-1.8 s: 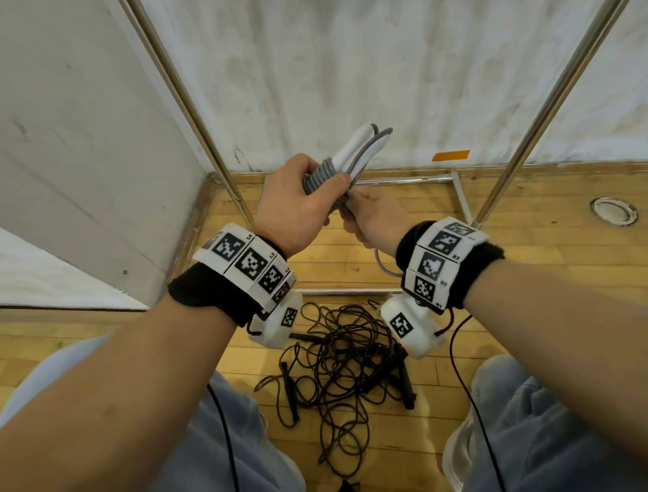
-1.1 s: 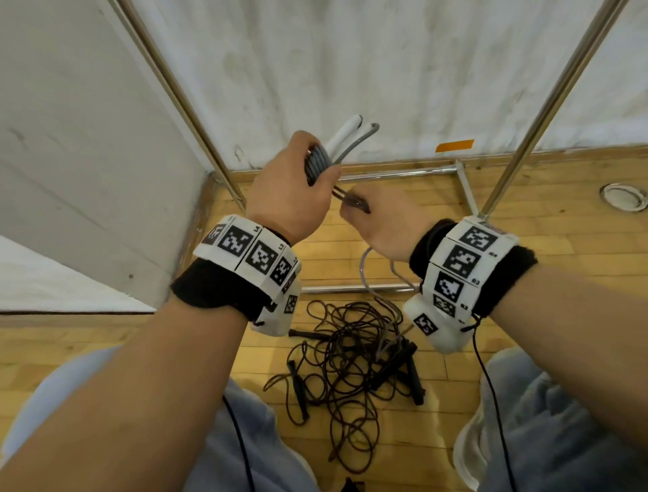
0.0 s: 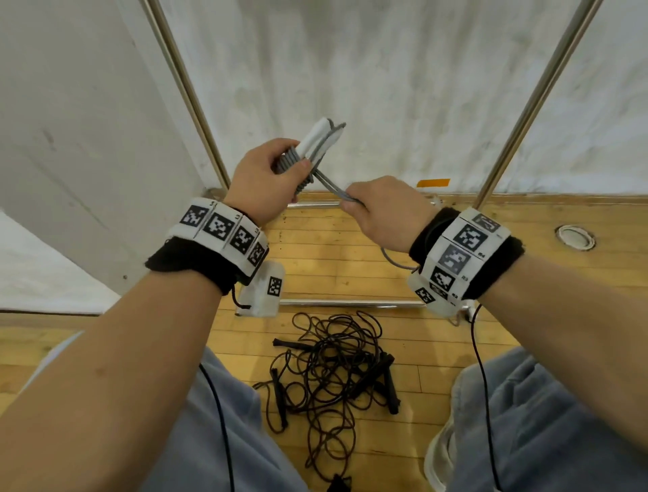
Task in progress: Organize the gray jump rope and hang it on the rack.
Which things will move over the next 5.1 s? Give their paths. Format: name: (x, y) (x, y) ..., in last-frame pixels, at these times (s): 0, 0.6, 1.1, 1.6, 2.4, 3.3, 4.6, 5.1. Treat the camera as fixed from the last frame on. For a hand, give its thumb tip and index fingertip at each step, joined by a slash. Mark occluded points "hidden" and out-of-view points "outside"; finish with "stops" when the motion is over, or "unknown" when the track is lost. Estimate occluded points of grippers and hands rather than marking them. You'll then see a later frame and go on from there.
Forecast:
gray jump rope with white handles: (300, 158) (343, 221) (366, 222) (334, 173) (321, 185) (329, 218) (321, 173) (314, 189)
left hand: (307, 158)/(307, 148) (350, 233)/(351, 214) (376, 232)/(375, 217) (341, 167)/(334, 176) (332, 185)/(325, 183) (342, 224)/(336, 225) (336, 172)/(329, 166) (325, 191)/(315, 169)
right hand: (341, 198)/(355, 211) (336, 200)/(366, 210) (358, 198)/(392, 201) (344, 170)/(352, 192) (341, 215)/(356, 231) (342, 207)/(358, 221) (337, 216)/(333, 229) (329, 221)/(349, 233)

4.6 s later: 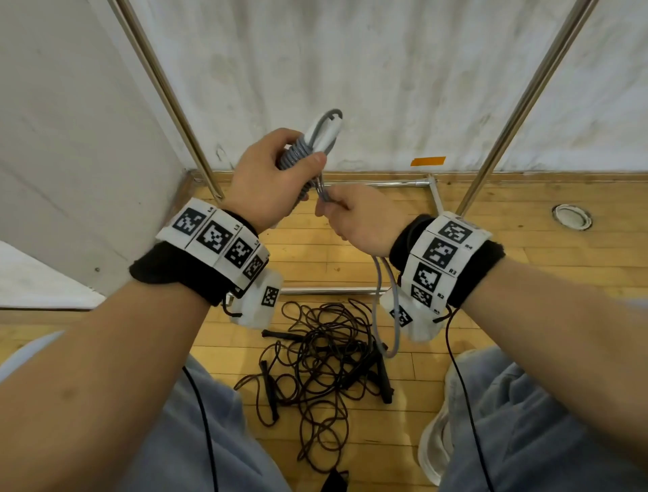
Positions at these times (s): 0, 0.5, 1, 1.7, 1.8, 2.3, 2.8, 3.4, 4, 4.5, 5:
gray jump rope with white handles: (304, 152) (296, 171) (312, 205) (346, 212) (345, 208) (312, 160) (305, 170) (314, 211) (346, 204) (337, 165) (337, 166)
left hand: (321, 151)/(313, 144) (310, 174)/(298, 147) (323, 212)/(318, 199) (372, 222)/(351, 223) (371, 216)/(353, 216) (336, 156)/(317, 168) (326, 167)/(314, 158) (323, 220)/(312, 213) (364, 206)/(346, 217) (361, 151)/(338, 166) (365, 156)/(349, 164)
right hand: (323, 203)/(320, 218) (315, 209)/(337, 222) (332, 206)/(360, 222) (340, 160)/(378, 191) (339, 161)/(367, 201) (326, 185)/(321, 197) (332, 185)/(325, 209) (333, 206)/(343, 221) (338, 165)/(361, 185) (358, 156)/(342, 164) (370, 129)/(376, 159)

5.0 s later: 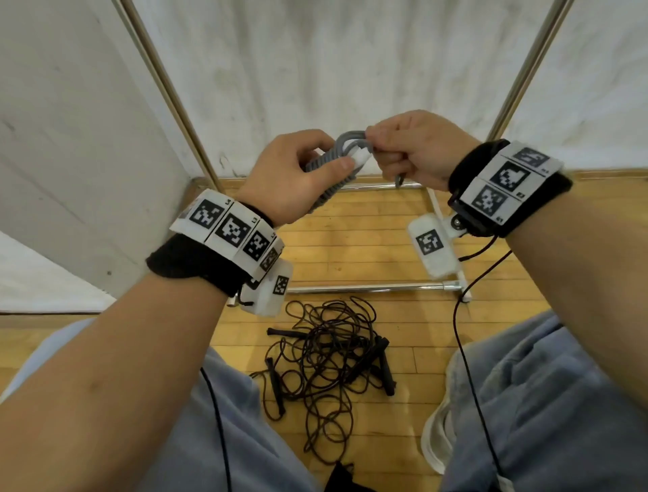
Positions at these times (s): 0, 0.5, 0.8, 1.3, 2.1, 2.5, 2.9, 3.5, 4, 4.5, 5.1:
gray jump rope with white handles: (334, 164) (327, 150) (306, 144) (322, 186) (313, 188) (305, 167) (308, 175) (318, 180) (313, 185) (318, 186) (318, 171)
left hand: (358, 154)/(344, 162) (350, 142)/(328, 155) (326, 130)/(310, 146) (344, 168)/(324, 167) (326, 134)/(314, 152) (327, 134)/(317, 145) (331, 160)/(325, 151) (331, 146)/(328, 146) (326, 154)/(320, 146) (326, 151)/(325, 135) (321, 151)/(318, 138)
right hand: (363, 131)/(368, 157) (343, 152)/(356, 166) (333, 154)/(327, 159) (359, 172)/(360, 191) (344, 162)/(341, 181) (334, 158)/(327, 178) (335, 169)/(344, 193) (337, 156)/(331, 177) (339, 164)/(314, 164) (336, 156)/(331, 168) (335, 162)/(330, 171)

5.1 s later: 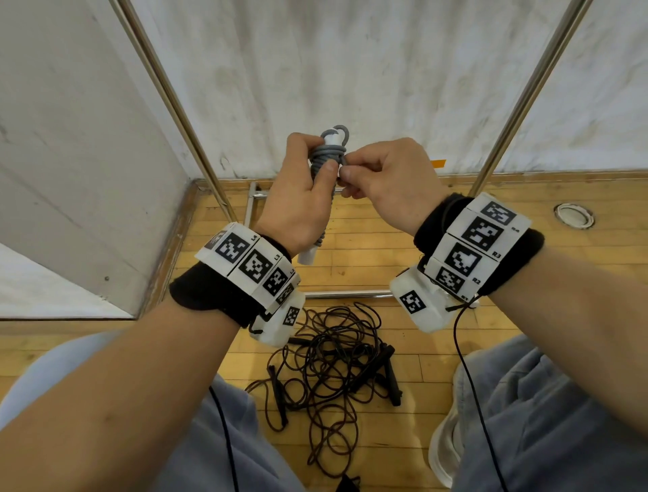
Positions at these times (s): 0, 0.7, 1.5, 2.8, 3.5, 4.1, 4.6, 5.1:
gray jump rope with white handles: (325, 178) (325, 191) (326, 195) (322, 203) (327, 197) (321, 150) (333, 169) (326, 175)
left hand: (329, 157)/(325, 143) (344, 166)/(336, 144) (349, 176)/(339, 156) (328, 146)/(326, 160) (329, 138)/(327, 148) (316, 138)/(312, 142) (353, 166)/(333, 138) (350, 169)/(340, 169)
right hand: (343, 168)/(337, 177) (353, 155)/(347, 140) (350, 169)/(351, 164) (340, 172)/(343, 172) (346, 157)/(351, 158) (329, 157)/(328, 160) (353, 158)/(349, 162) (345, 147)/(343, 166)

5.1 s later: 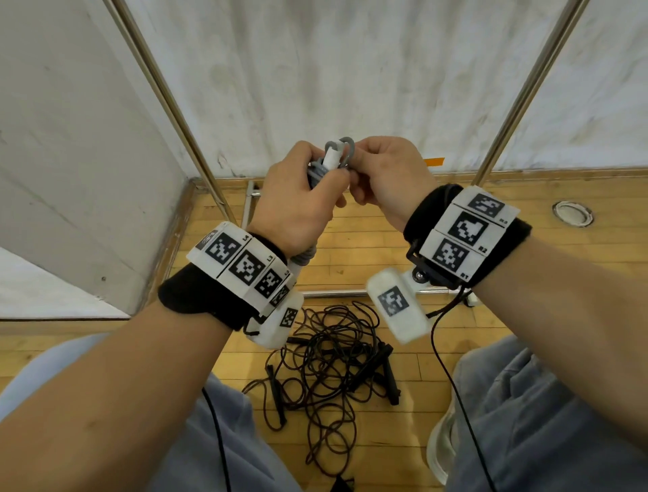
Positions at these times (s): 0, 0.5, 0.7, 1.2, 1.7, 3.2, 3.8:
gray jump rope with white handles: (322, 174) (321, 200) (314, 173) (327, 176) (319, 174) outside outside
left hand: (346, 168)/(335, 168) (341, 163)/(341, 163) (342, 158)/(342, 160) (356, 174)/(355, 181) (355, 161)/(338, 165) outside unknown
right hand: (341, 145)/(339, 165) (352, 138)/(349, 151) (349, 139)/(346, 153) (354, 141)/(353, 156) (361, 129)/(359, 143) outside unknown

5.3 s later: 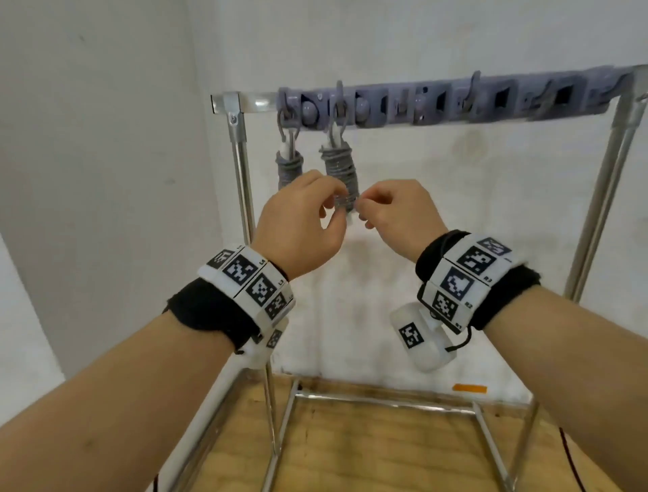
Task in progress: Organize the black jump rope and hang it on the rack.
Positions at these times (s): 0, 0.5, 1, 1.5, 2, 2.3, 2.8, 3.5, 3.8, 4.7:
black jump rope: outside outside outside outside outside outside outside outside (372, 481) (371, 465)
left hand: (343, 206)/(347, 195) (342, 486)/(340, 480) outside outside outside (373, 479)/(374, 488) (359, 407)/(361, 419) (359, 424)/(357, 420) (364, 461)/(375, 462) (356, 389)/(361, 398)
right hand: (358, 200)/(354, 209) (365, 465)/(370, 476) outside outside (396, 466)/(390, 468) (389, 427)/(393, 412) (333, 476)/outside (349, 469)/(352, 488) (378, 420)/(380, 432) (376, 441)/(371, 454)

